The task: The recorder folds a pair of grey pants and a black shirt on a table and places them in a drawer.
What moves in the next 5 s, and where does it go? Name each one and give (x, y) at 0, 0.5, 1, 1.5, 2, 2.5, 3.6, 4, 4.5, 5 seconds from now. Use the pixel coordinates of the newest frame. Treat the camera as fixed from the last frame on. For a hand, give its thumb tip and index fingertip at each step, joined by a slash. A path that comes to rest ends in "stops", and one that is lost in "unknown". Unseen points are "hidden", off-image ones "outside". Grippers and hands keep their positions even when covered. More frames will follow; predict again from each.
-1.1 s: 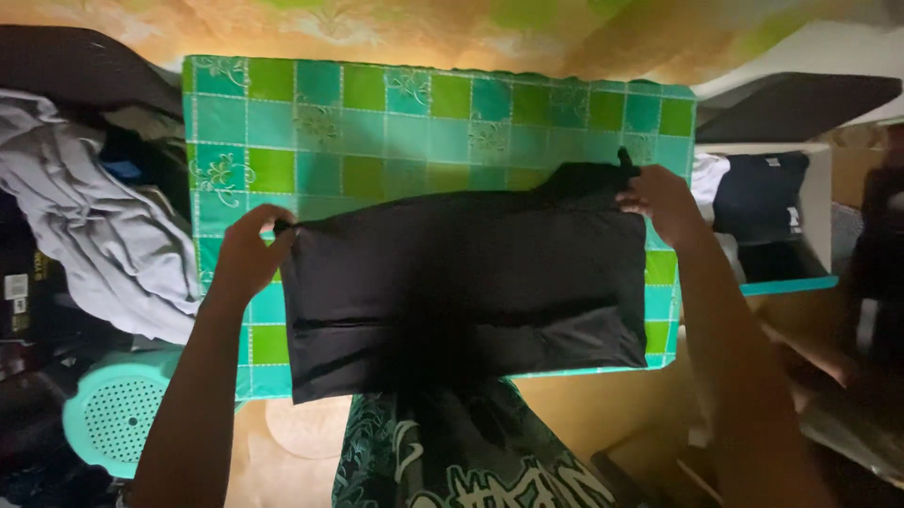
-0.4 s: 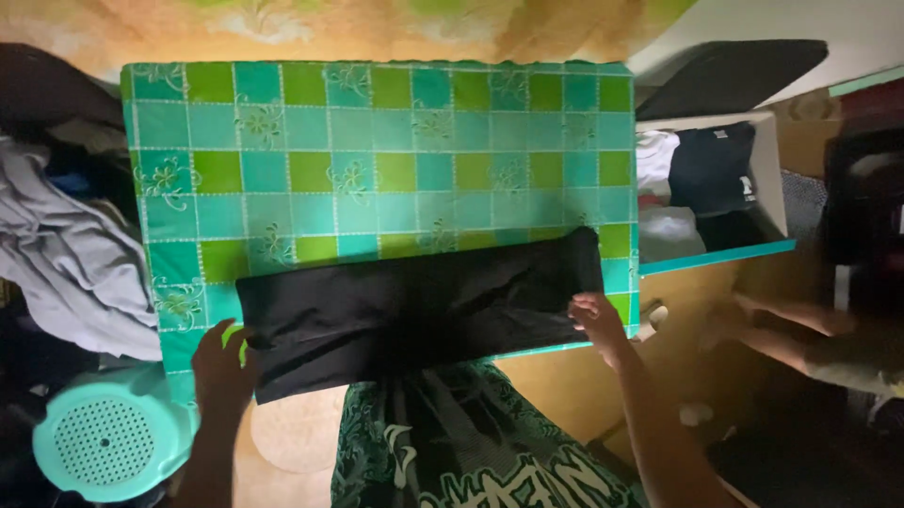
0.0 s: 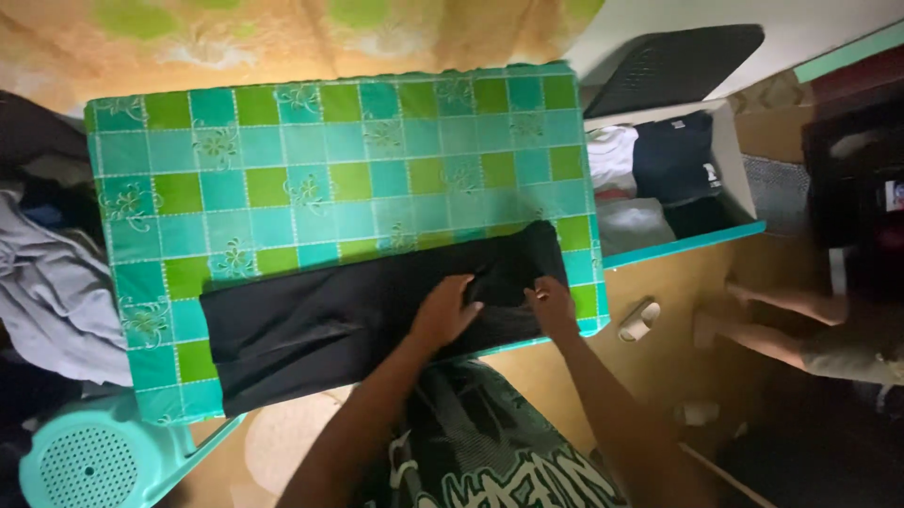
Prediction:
black shirt: (388, 313) (398, 308) (401, 304) (402, 305) (395, 309) (402, 307) (383, 302) (438, 297) (440, 294) (375, 285)
left hand: (474, 305)/(467, 279) (463, 280)/(458, 274) (459, 280)/(453, 272) (459, 280)/(449, 272) (450, 289)/(445, 277) (269, 338)/(278, 334) (223, 290)/(203, 273) (389, 278)/(368, 246) (331, 296)/(315, 289) (259, 291)/(257, 269)
right hand: (524, 294)/(534, 286) (532, 275)/(538, 265) (561, 233)/(558, 220) (552, 257)/(558, 253) (527, 296)/(537, 292) (476, 322)/(487, 303) (242, 398)/(246, 390) (406, 375)/(408, 360) (419, 367)/(421, 354) (343, 352)/(352, 314)

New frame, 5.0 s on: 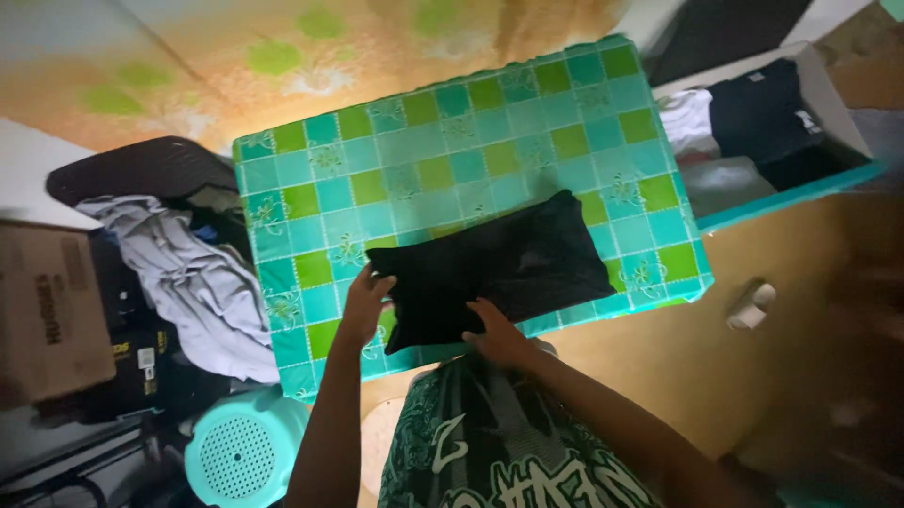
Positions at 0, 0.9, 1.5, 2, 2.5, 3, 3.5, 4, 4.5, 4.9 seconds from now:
black shirt: (492, 272) (531, 274) (536, 266) (644, 240) (724, 265) (714, 305) (765, 280) (721, 178) (652, 157) (652, 157)
left hand: (393, 280)/(387, 262) (566, 247)/(541, 224) (557, 270)/(540, 240) (741, 328)/(750, 273) (790, 276)/(754, 248) (804, 295)/(761, 269) (828, 241)/(790, 235) (811, 131)/(766, 124) (735, 203)/(718, 200) (759, 207)/(733, 198)
right hand: (466, 338)/(470, 304) (609, 290)/(612, 286) (610, 250)/(598, 243) (732, 333)/(733, 266) outside/(873, 248) (893, 304)/(842, 303) outside/(901, 244) (875, 137)/(864, 132) (795, 185)/(780, 186) (808, 171)/(789, 163)

